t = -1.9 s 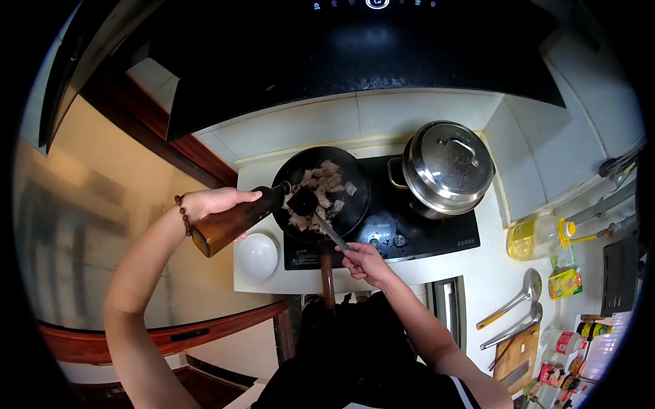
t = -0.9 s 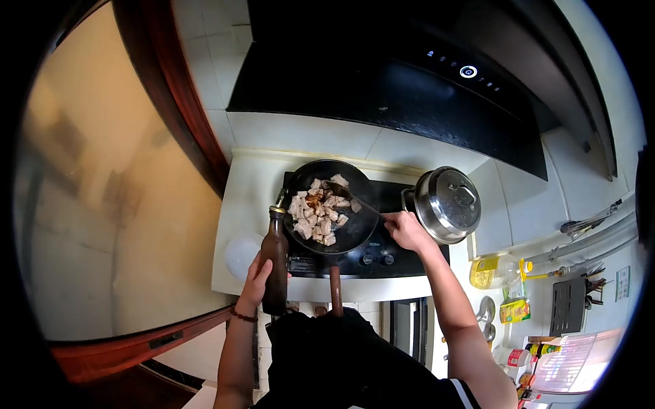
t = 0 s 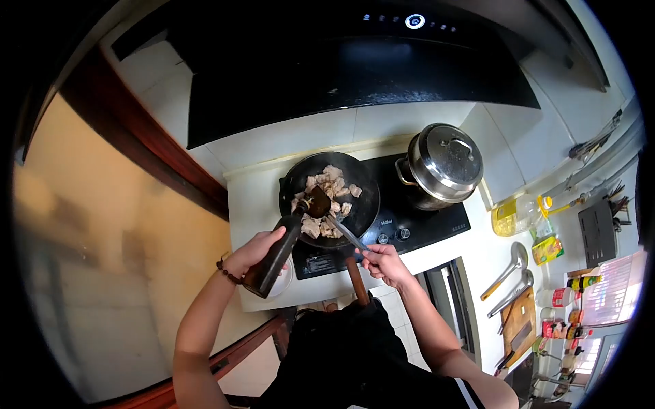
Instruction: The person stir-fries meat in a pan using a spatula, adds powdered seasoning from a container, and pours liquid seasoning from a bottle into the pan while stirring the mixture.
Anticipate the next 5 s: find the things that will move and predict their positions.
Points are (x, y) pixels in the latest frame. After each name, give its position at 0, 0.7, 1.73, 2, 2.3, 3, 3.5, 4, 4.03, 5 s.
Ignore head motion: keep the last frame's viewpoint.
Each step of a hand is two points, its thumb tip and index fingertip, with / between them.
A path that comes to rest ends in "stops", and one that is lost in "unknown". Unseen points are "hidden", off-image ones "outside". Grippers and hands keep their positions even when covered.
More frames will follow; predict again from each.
brown glass sauce bottle with pour spout: (274, 257) (285, 244) (292, 248) (305, 252) (303, 256) (290, 267) (287, 266) (289, 262) (288, 262) (454, 279)
metal spatula: (340, 226) (342, 229) (346, 226) (352, 215) (354, 198) (337, 232) (336, 235) (348, 217) (347, 216) (459, 210)
left hand: (283, 223)/(287, 242) (291, 208)/(287, 232) (294, 213)/(292, 233) (300, 228)/(306, 234) (297, 243)/(305, 238) (295, 241)/(301, 253) (292, 237)/(294, 252) (287, 248)/(295, 247) (287, 250)/(295, 247) (430, 290)/(414, 269)
right hand: (366, 250)/(357, 249) (367, 250)/(359, 251) (372, 247)/(364, 247) (375, 235)/(371, 238) (382, 218)/(378, 211) (365, 251)/(357, 252) (361, 254)/(353, 256) (375, 244)/(371, 236) (377, 242)/(372, 232) (479, 226)/(472, 232)

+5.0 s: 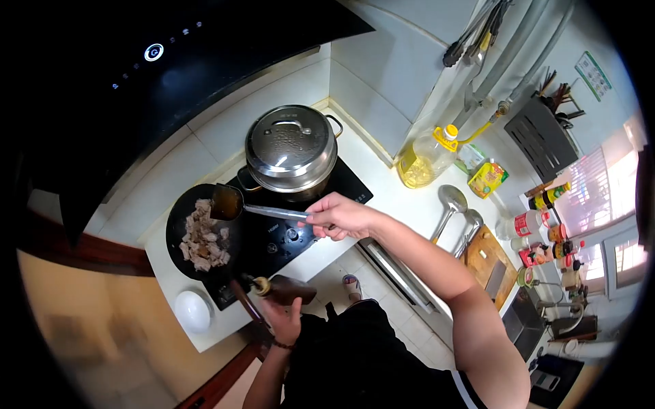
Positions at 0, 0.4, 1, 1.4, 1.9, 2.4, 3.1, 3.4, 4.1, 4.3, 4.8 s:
brown glass sauce bottle with pour spout: (287, 290) (400, 208) (416, 197) (385, 213) stops
metal spatula: (268, 211) (323, 194) (324, 203) (254, 225) (196, 228) (210, 232) (190, 207) (191, 229) (183, 219) (190, 239) (206, 242)
left hand: (299, 296)/(272, 280) (400, 223)/(388, 209) (414, 211)/(401, 192) (321, 277)/(314, 271) (254, 305)/(243, 300) (258, 301)/(255, 299) stops
right hand: (307, 217)/(302, 226) (362, 202)/(359, 213) (354, 213)/(349, 221) (290, 224)/(281, 225) (209, 225)/(206, 222) (236, 228)/(229, 222) (201, 196)/(200, 197) (213, 219)/(204, 218) (204, 217)/(204, 213) (207, 235)/(205, 233) (224, 232)/(220, 227)

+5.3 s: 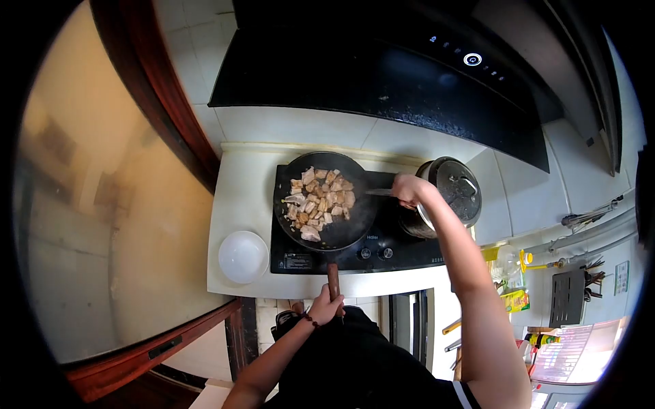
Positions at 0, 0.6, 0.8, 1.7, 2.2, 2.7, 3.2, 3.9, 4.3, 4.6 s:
metal spatula: (377, 192) (356, 216) (373, 232) (340, 197) (356, 222) (366, 189) (346, 181) (352, 225) (340, 188) (348, 210)
right hand: (398, 194)/(398, 195) (397, 227)/(382, 214) (409, 236)/(395, 227) (368, 207)/(354, 195) (387, 233)/(383, 226) (389, 193)/(389, 196) (376, 196)/(370, 191) (393, 232)/(379, 222) (369, 198)/(361, 190) (384, 211)/(367, 204)

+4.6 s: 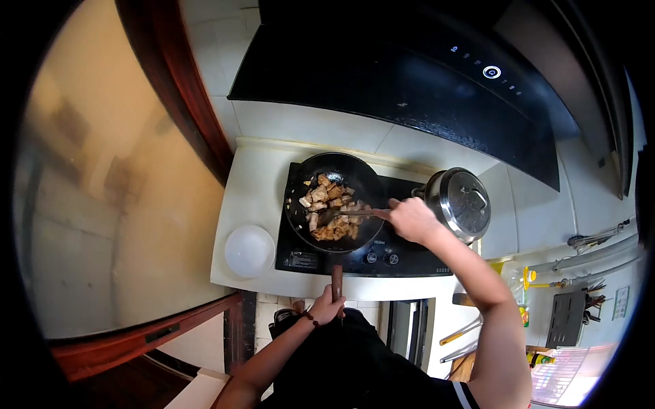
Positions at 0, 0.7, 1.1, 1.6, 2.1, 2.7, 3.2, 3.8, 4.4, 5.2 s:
metal spatula: (358, 213) (385, 212) (362, 193) (349, 180) (390, 227) (356, 231) (387, 181) (369, 197) (357, 227) (358, 188)
right hand: (394, 217)/(378, 209) (411, 221)/(410, 220) (386, 202)/(381, 202) (376, 197)/(369, 189) (420, 232)/(410, 224) (388, 238)/(377, 231) (404, 179)/(400, 177) (397, 196)/(383, 194) (387, 240)/(388, 238) (384, 192)/(380, 195)

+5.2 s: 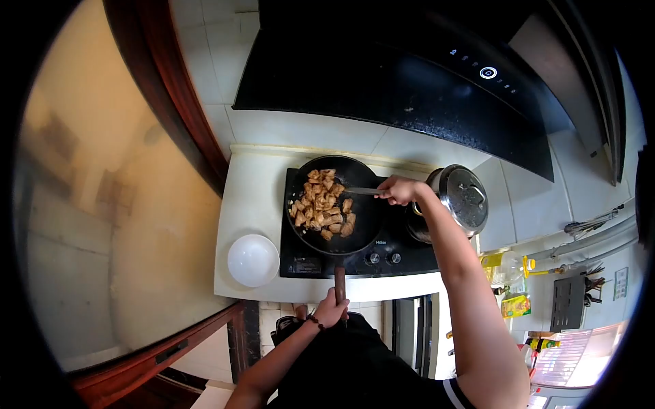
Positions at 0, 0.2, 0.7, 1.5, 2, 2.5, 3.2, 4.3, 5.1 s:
metal spatula: (359, 190) (363, 201) (371, 238) (361, 212) (365, 215) (337, 213) (368, 219) (464, 334) (471, 381)
left hand: (347, 298)/(341, 293) (347, 298)/(341, 292) (346, 299)/(341, 293) (346, 299)/(341, 292) (346, 299)/(341, 294) (348, 298)/(341, 294) (346, 299)/(339, 295) (418, 345)/(414, 343) (482, 364)/(484, 360)
right hand: (385, 193)/(381, 196) (393, 205)/(383, 201) (407, 243)/(397, 236) (400, 222)/(384, 208) (401, 233)/(390, 219) (368, 223)/(351, 209) (394, 241)/(389, 227) (455, 364)/(462, 361) (451, 398)/(455, 397)

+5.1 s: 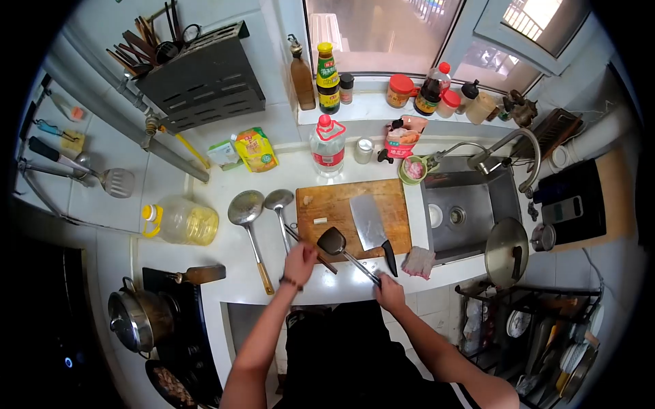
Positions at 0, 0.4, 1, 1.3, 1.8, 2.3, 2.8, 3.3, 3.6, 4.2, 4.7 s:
small white scallion piece: (320, 220) (322, 221) (300, 250) (286, 268) (279, 277) (305, 245) (315, 223) hidden hidden hidden hidden
oyster sauce bottle with yellow cap and green label: (327, 80) (327, 80) (327, 80) (327, 80) (327, 80) (327, 80) (327, 80) (327, 80) (327, 80) (337, 65) (255, 358)
left hand: (314, 251)/(309, 248) (319, 222)/(319, 213) (302, 251)/(298, 250) (288, 271)/(286, 269) (281, 280)/(275, 276) (305, 248)/(300, 245) (316, 223)/(309, 219) (338, 173)/(331, 170) (360, 169)/(354, 166) (322, 193)/(314, 188) (263, 383)/(224, 380)
right hand: (378, 283)/(381, 274) (385, 282)/(387, 275) (366, 283)/(370, 273) (365, 282)/(369, 271) (365, 282)/(371, 275) (374, 298)/(381, 288) (435, 200)/(438, 190) (412, 117)/(412, 108) (368, 77)/(369, 66) (334, 33)/(344, 28) outside

